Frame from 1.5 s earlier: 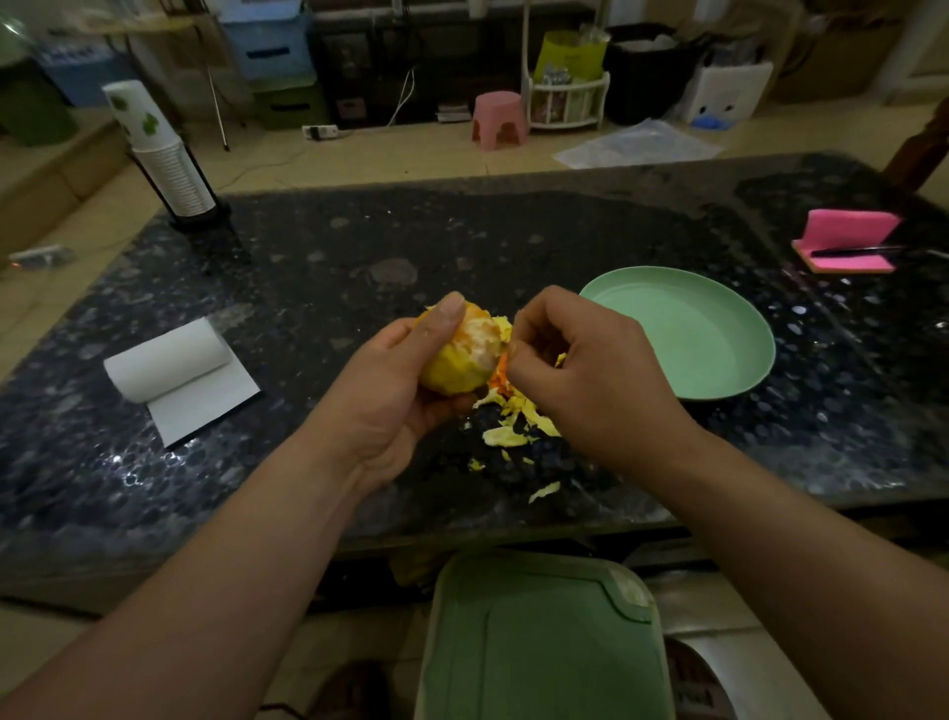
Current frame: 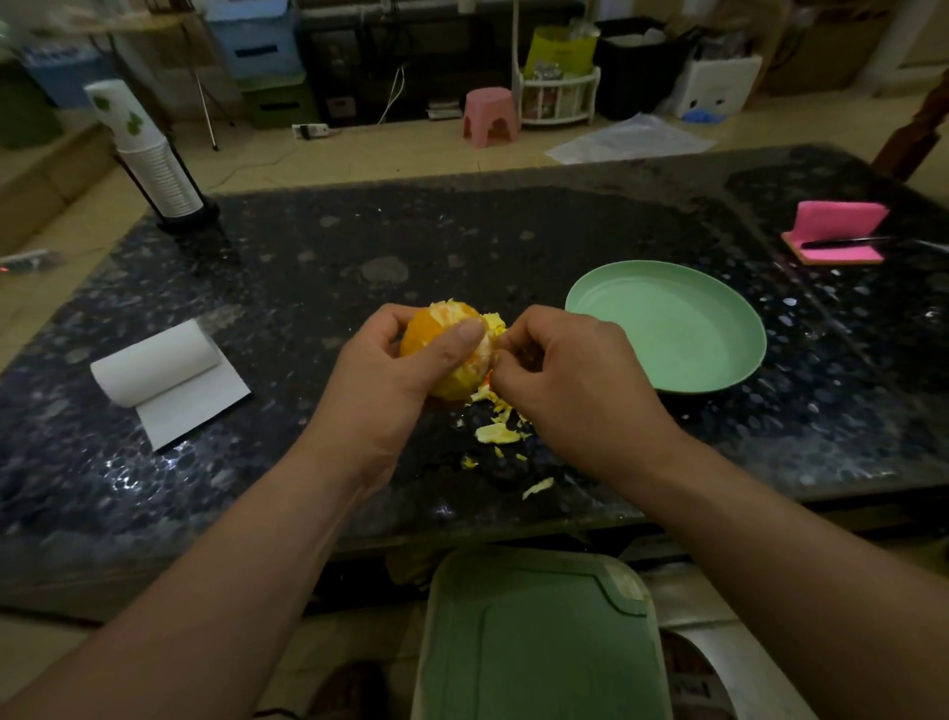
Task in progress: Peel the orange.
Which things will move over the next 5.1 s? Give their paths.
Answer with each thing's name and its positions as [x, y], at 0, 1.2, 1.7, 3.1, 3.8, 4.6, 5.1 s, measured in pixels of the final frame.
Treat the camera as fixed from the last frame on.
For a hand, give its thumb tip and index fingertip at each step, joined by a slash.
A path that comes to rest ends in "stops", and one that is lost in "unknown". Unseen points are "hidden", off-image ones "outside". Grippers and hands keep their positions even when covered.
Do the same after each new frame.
left hand: [474, 329]/[454, 328] [437, 298]/[460, 313] [409, 289]/[469, 308] [438, 306]/[464, 329] [423, 306]/[462, 328] [441, 305]/[474, 342] [449, 316]/[468, 339]
right hand: [497, 357]/[503, 367] [500, 345]/[507, 355] [496, 337]/[502, 344] [463, 349]/[481, 367] [487, 340]/[502, 357] [508, 353]/[511, 361] [490, 359]/[489, 362]

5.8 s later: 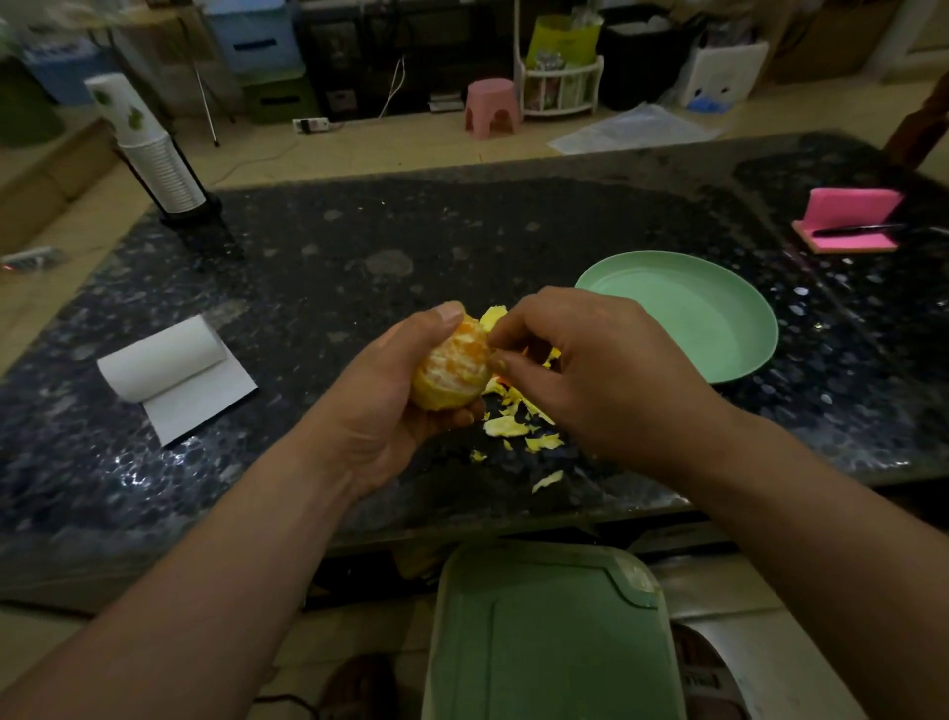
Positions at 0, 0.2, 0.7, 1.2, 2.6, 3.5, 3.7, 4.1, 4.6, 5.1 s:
left hand: [462, 315]/[478, 329] [464, 316]/[475, 334] [465, 317]/[483, 330] [448, 311]/[472, 315] [437, 298]/[481, 316] [450, 310]/[493, 334] [460, 315]/[491, 336] [452, 314]/[481, 338] [466, 334]/[488, 355] [454, 330]/[487, 349]
right hand: [500, 357]/[499, 351] [505, 352]/[507, 360] [503, 352]/[516, 360] [507, 348]/[516, 357] [508, 335]/[508, 344] [530, 365]/[527, 375] [525, 346]/[521, 345] [498, 355]/[493, 344] [502, 363]/[510, 365] [503, 356]/[511, 363]

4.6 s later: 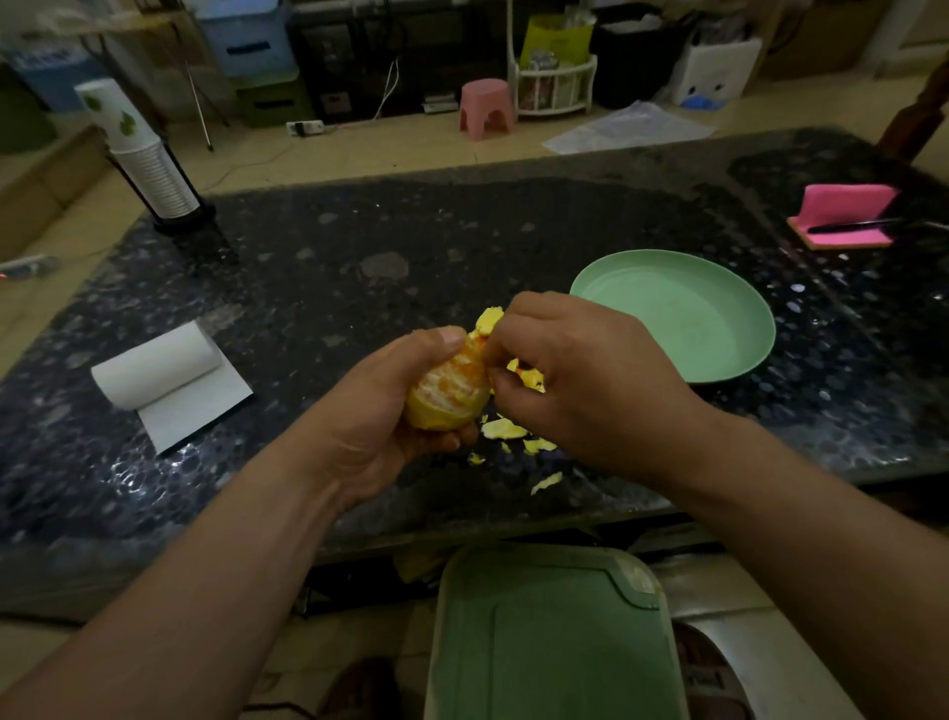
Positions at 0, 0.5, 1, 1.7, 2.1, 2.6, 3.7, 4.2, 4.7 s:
partly peeled orange: [448, 383] [444, 377] [433, 370] [440, 372] [439, 374] [441, 377] [446, 384] [448, 395] [452, 403]
left hand: [461, 338]/[484, 359] [449, 334]/[483, 352] [435, 324]/[472, 342] [454, 333]/[484, 343] [449, 329]/[486, 349] [461, 339]/[485, 349] [462, 338]/[496, 365] [467, 352]/[493, 381] [480, 364]/[505, 387]
right hand: [498, 366]/[506, 368] [499, 360]/[507, 366] [493, 354]/[487, 358] [499, 351]/[503, 359] [527, 343]/[497, 341] [501, 358]/[495, 355] [516, 351]/[502, 338] [503, 369]/[500, 372] [510, 364]/[514, 366]

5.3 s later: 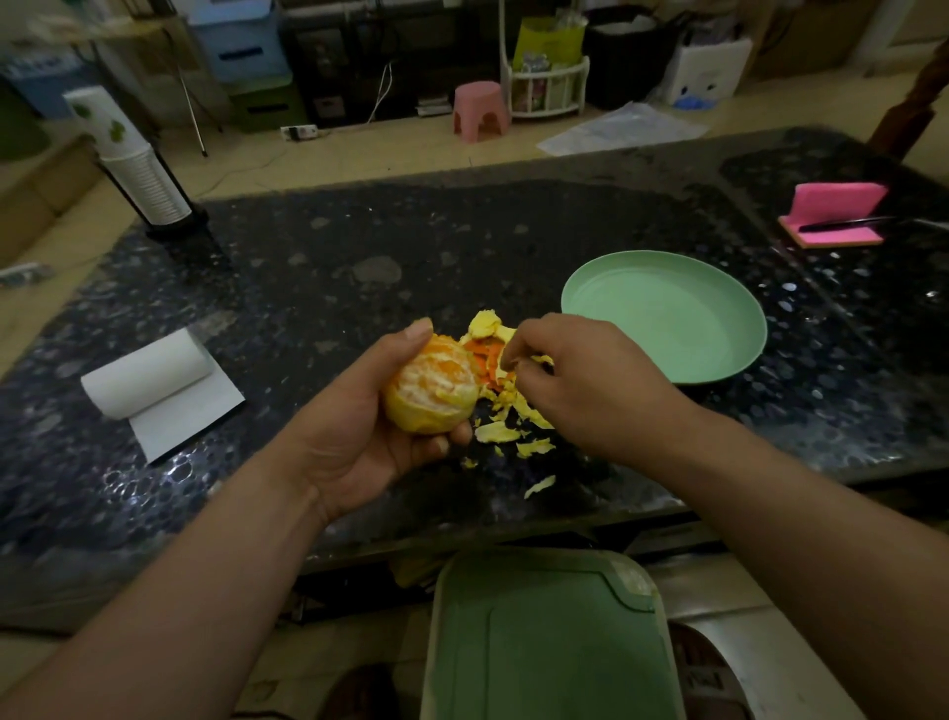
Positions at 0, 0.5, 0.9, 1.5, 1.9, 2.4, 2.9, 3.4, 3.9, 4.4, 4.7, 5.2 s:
partly peeled orange: [430, 384] [440, 399] [445, 403] [425, 366] [434, 357] [434, 351] [424, 348] [432, 352] [425, 346] [407, 341] [415, 347] [423, 346]
left hand: [438, 329]/[471, 366] [456, 343]/[481, 380] [459, 360]/[485, 382] [422, 314]/[459, 342] [441, 327]/[449, 329] [469, 335]/[438, 322] [442, 317]/[439, 321] [469, 339]/[433, 320] [419, 316]/[447, 314] [386, 295]/[438, 310] [413, 304]/[434, 310] [447, 324]/[444, 314]
right hand: [516, 357]/[503, 362] [489, 376]/[482, 372] [490, 381]/[503, 382] [516, 363]/[528, 389] [468, 358]/[486, 368] [479, 356]/[486, 369] [482, 351]/[477, 353] [480, 347]/[498, 366] [488, 333]/[497, 352] [505, 319]/[488, 329] [466, 346]/[473, 353] [487, 353]/[498, 364]

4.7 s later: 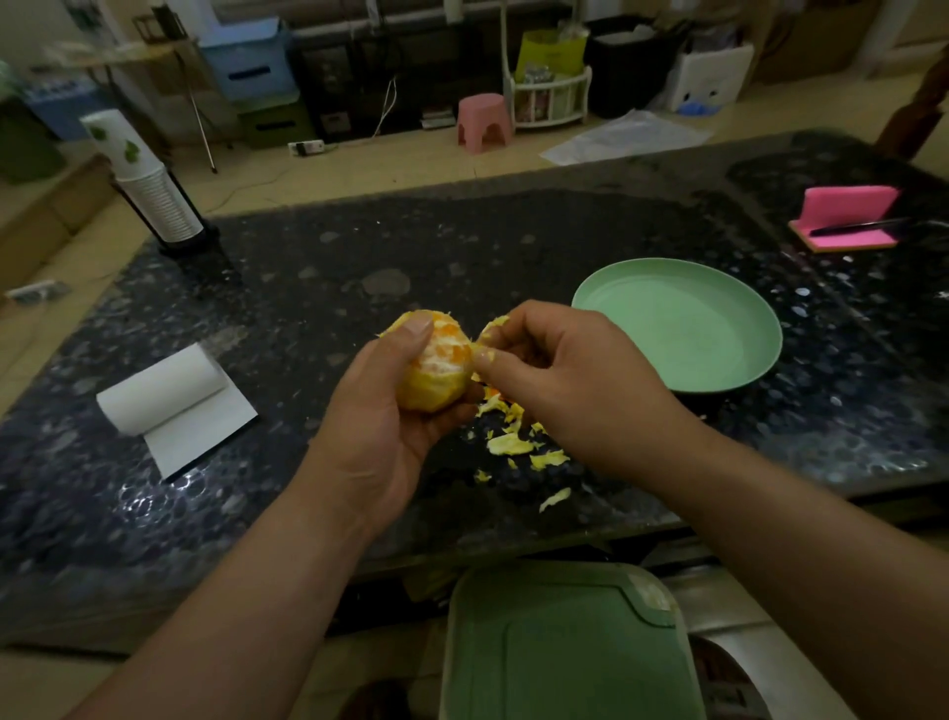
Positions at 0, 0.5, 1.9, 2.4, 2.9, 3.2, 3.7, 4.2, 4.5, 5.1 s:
partly peeled orange: [429, 361] [436, 360] [450, 370] [445, 362] [426, 350] [420, 350] [446, 358] [441, 357] stops
left hand: [427, 318]/[446, 323] [461, 338]/[456, 327] [488, 367]/[462, 336] [456, 348]/[479, 338] [415, 328]/[472, 322] [410, 316]/[447, 320] [439, 333]/[462, 328] [425, 339]/[451, 333] [435, 337]/[445, 337] [466, 352]/[440, 312]
right hand: [480, 359]/[486, 365] [500, 366]/[512, 376] [507, 372]/[513, 388] [502, 367]/[522, 375] [510, 359]/[524, 371] [519, 358]/[510, 363] [532, 386]/[535, 383] [508, 355]/[516, 361] [471, 364]/[487, 367] [480, 373]/[491, 383]

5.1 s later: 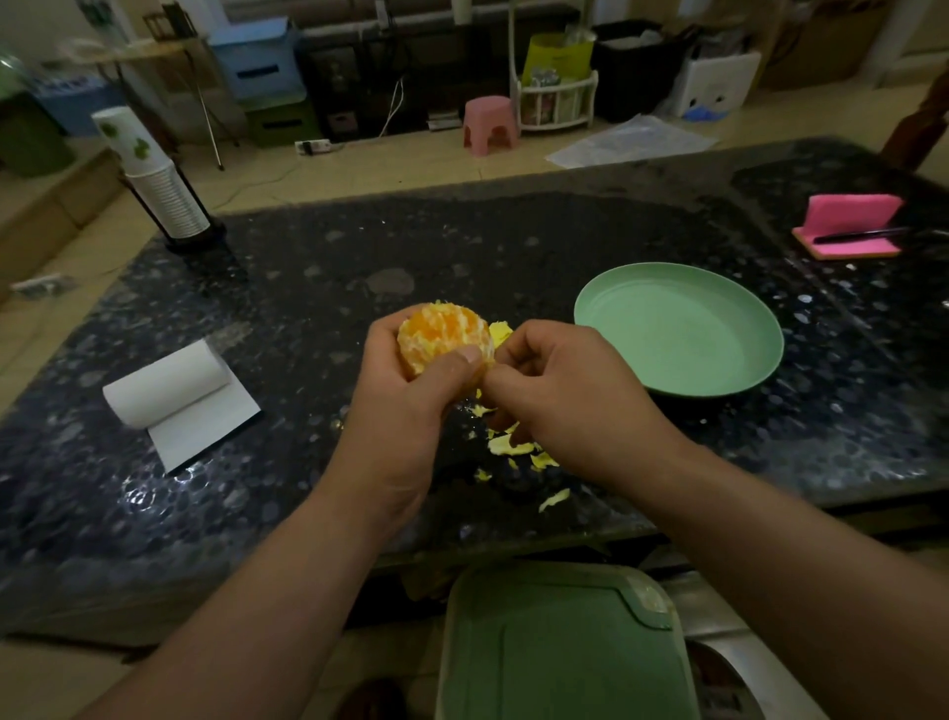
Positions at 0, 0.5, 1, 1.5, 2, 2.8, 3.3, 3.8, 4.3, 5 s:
partly peeled orange: [445, 350] [436, 346] [448, 349] [451, 356] [450, 352] [438, 361] [449, 363] stops
left hand: [470, 353]/[444, 313] [459, 341]/[437, 312] [483, 359]/[449, 318] [449, 341]/[459, 342] [489, 361]/[449, 317] [446, 347]/[443, 336] [476, 362]/[454, 334] [483, 369]/[465, 341] [484, 364]/[458, 339] [479, 360]/[460, 339]
right hand: [482, 373]/[493, 384] [478, 359]/[489, 370] [492, 369]/[500, 382] [504, 371]/[497, 375] [494, 369]/[508, 381] [518, 350]/[502, 358] [498, 366]/[500, 373] [509, 362]/[514, 372] [501, 365]/[499, 367] [507, 360]/[512, 370]

